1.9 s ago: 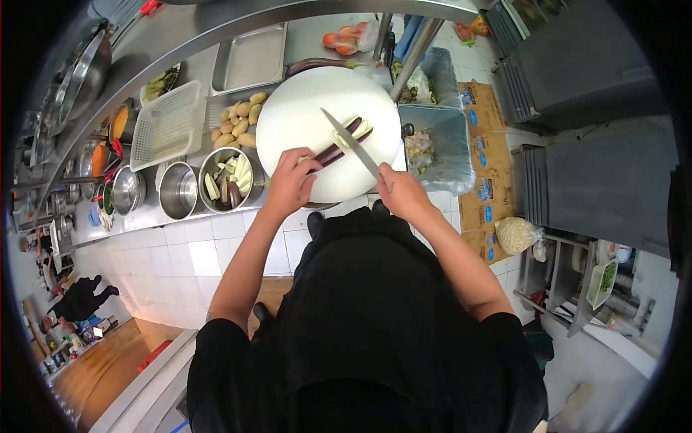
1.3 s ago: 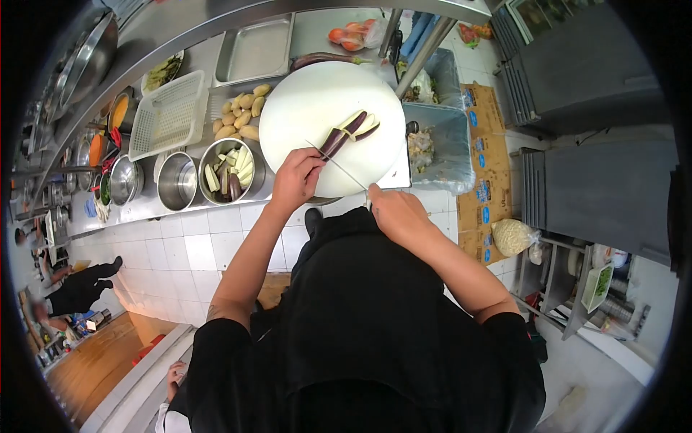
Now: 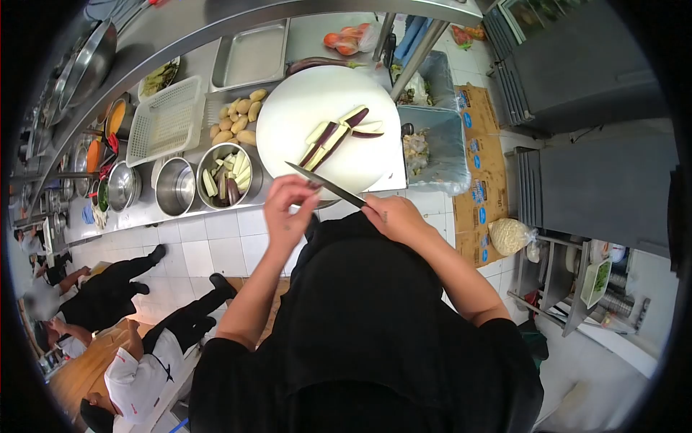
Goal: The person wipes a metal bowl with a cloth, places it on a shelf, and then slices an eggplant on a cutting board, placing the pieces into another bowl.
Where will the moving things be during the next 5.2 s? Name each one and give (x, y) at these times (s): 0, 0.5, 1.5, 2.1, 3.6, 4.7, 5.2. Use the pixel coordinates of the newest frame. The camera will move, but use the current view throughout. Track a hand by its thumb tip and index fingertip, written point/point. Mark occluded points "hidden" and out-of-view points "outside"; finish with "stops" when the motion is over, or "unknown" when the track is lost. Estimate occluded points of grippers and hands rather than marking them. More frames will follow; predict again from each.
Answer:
red-handled kitchen knife: (344, 194) (410, 204) (329, 198) (413, 201) (399, 180) (403, 176) (400, 207)
split purple eggplant: (338, 134) (338, 134) (269, 154) (233, 164) hidden hidden hidden
long purple eggplant with green stem: (318, 62) (318, 62) (318, 62) (318, 62) hidden (327, 156) (324, 167)
left hand: (320, 195)/(316, 188) (318, 165)/(303, 129) (284, 156)/(257, 134) (356, 130)/(347, 106) (316, 57)/(325, 52) (338, 169)/(348, 147) (339, 180)/(345, 164)
right hand: (367, 209)/(373, 209) (421, 211)/(427, 227) (331, 194)/(346, 208) (418, 206)/(422, 222) (411, 199)/(416, 208) (405, 188)/(404, 195) (405, 220)/(405, 228)

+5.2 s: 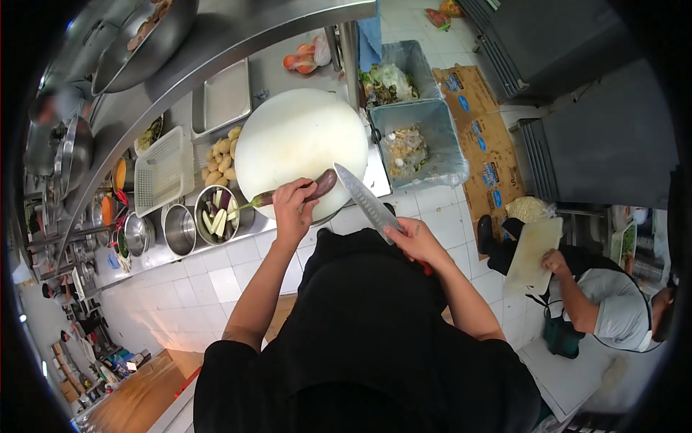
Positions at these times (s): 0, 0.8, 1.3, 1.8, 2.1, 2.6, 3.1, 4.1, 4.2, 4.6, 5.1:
red-handled kitchen knife: (379, 216) (366, 162) (358, 174) (353, 172) (352, 177) (350, 174) (344, 188) (398, 208) (393, 193) (380, 185) (372, 190)
long purple eggplant with green stem: (296, 193) (314, 174) (313, 171) (317, 169) (321, 164) (324, 152) (321, 150) (298, 171) (298, 171) (309, 182) (302, 183)
left hand: (315, 202)/(315, 186) (331, 181)/(330, 165) (312, 178)/(314, 165) (313, 180)/(313, 169) (317, 175)/(316, 165) (303, 182)/(300, 174) (301, 181)/(297, 178) (258, 182)/(258, 179) (271, 165)/(272, 161) (323, 183)/(318, 167) (314, 186)/(309, 169)
right hand: (386, 229)/(390, 236) (365, 171)/(371, 181) (357, 178)/(367, 189) (352, 179)/(363, 188) (349, 184)/(359, 193) (347, 181)/(355, 191) (341, 194)/(354, 203) (401, 221)/(404, 226) (395, 210)/(398, 215) (383, 198)/(387, 204) (383, 212)/(393, 217)

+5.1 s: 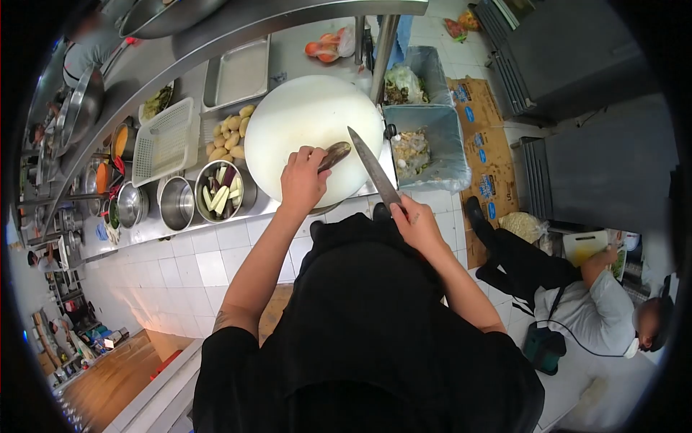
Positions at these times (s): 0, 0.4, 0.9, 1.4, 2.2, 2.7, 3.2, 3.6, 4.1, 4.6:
red-handled kitchen knife: (384, 183) (382, 197) (384, 193) (377, 188) (385, 180) (381, 182) (384, 184) (378, 192) (371, 184) (364, 151)
left hand: (325, 172)/(324, 154) (326, 172)/(324, 154) (324, 165)/(330, 147) (323, 163)/(335, 146) (316, 169)/(318, 149) (318, 163)/(319, 142) (323, 165)/(321, 147) (322, 166)/(323, 147) (325, 165)/(324, 146) (333, 164)/(332, 144)
right hand: (393, 206)/(401, 211) (393, 221)/(404, 228) (396, 220)/(403, 221) (390, 224)/(397, 221) (394, 205)/(397, 206) (396, 207)/(401, 206) (389, 204)/(396, 211) (386, 215)/(396, 219) (376, 200)/(384, 207) (366, 163)/(372, 171)

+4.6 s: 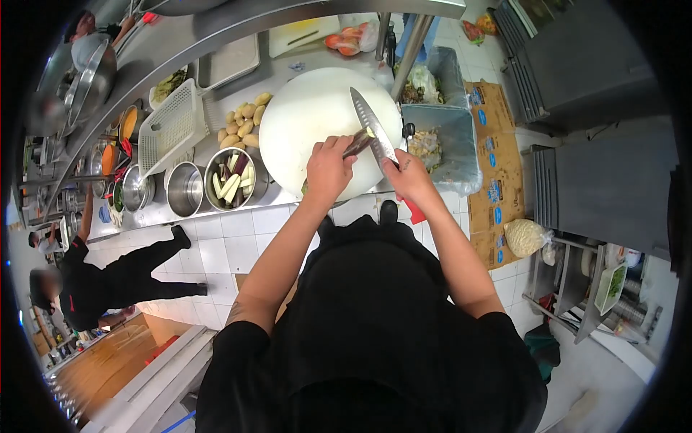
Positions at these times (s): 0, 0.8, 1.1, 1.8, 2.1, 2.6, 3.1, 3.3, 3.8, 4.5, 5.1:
red-handled kitchen knife: (383, 148) (383, 144) (382, 145) (380, 151) (376, 158) (372, 168) (360, 188) (372, 200) (400, 168) (384, 173) (377, 165)
long purple eggplant with green stem: (338, 158) (346, 148) (345, 146) (356, 134) (358, 129) (357, 128) (354, 131) (356, 133) (343, 139) (335, 151) (335, 150)
left hand: (351, 159)/(351, 138) (353, 153)/(351, 134) (342, 155)/(341, 139) (339, 157)/(334, 143) (338, 158)/(332, 140) (326, 167)/(319, 156) (320, 167)/(315, 167) (317, 168)/(311, 167) (353, 149)/(350, 124) (343, 162)/(344, 145) (341, 162)/(348, 148)
right hand: (384, 160)/(389, 169) (383, 153)/(387, 161) (379, 152)/(383, 162) (375, 155)/(380, 163) (372, 162)/(375, 169) (366, 173)/(369, 179) (360, 193)/(366, 199) (376, 207)/(376, 208) (410, 196)/(413, 195) (401, 198)/(407, 197) (398, 189)/(398, 185)

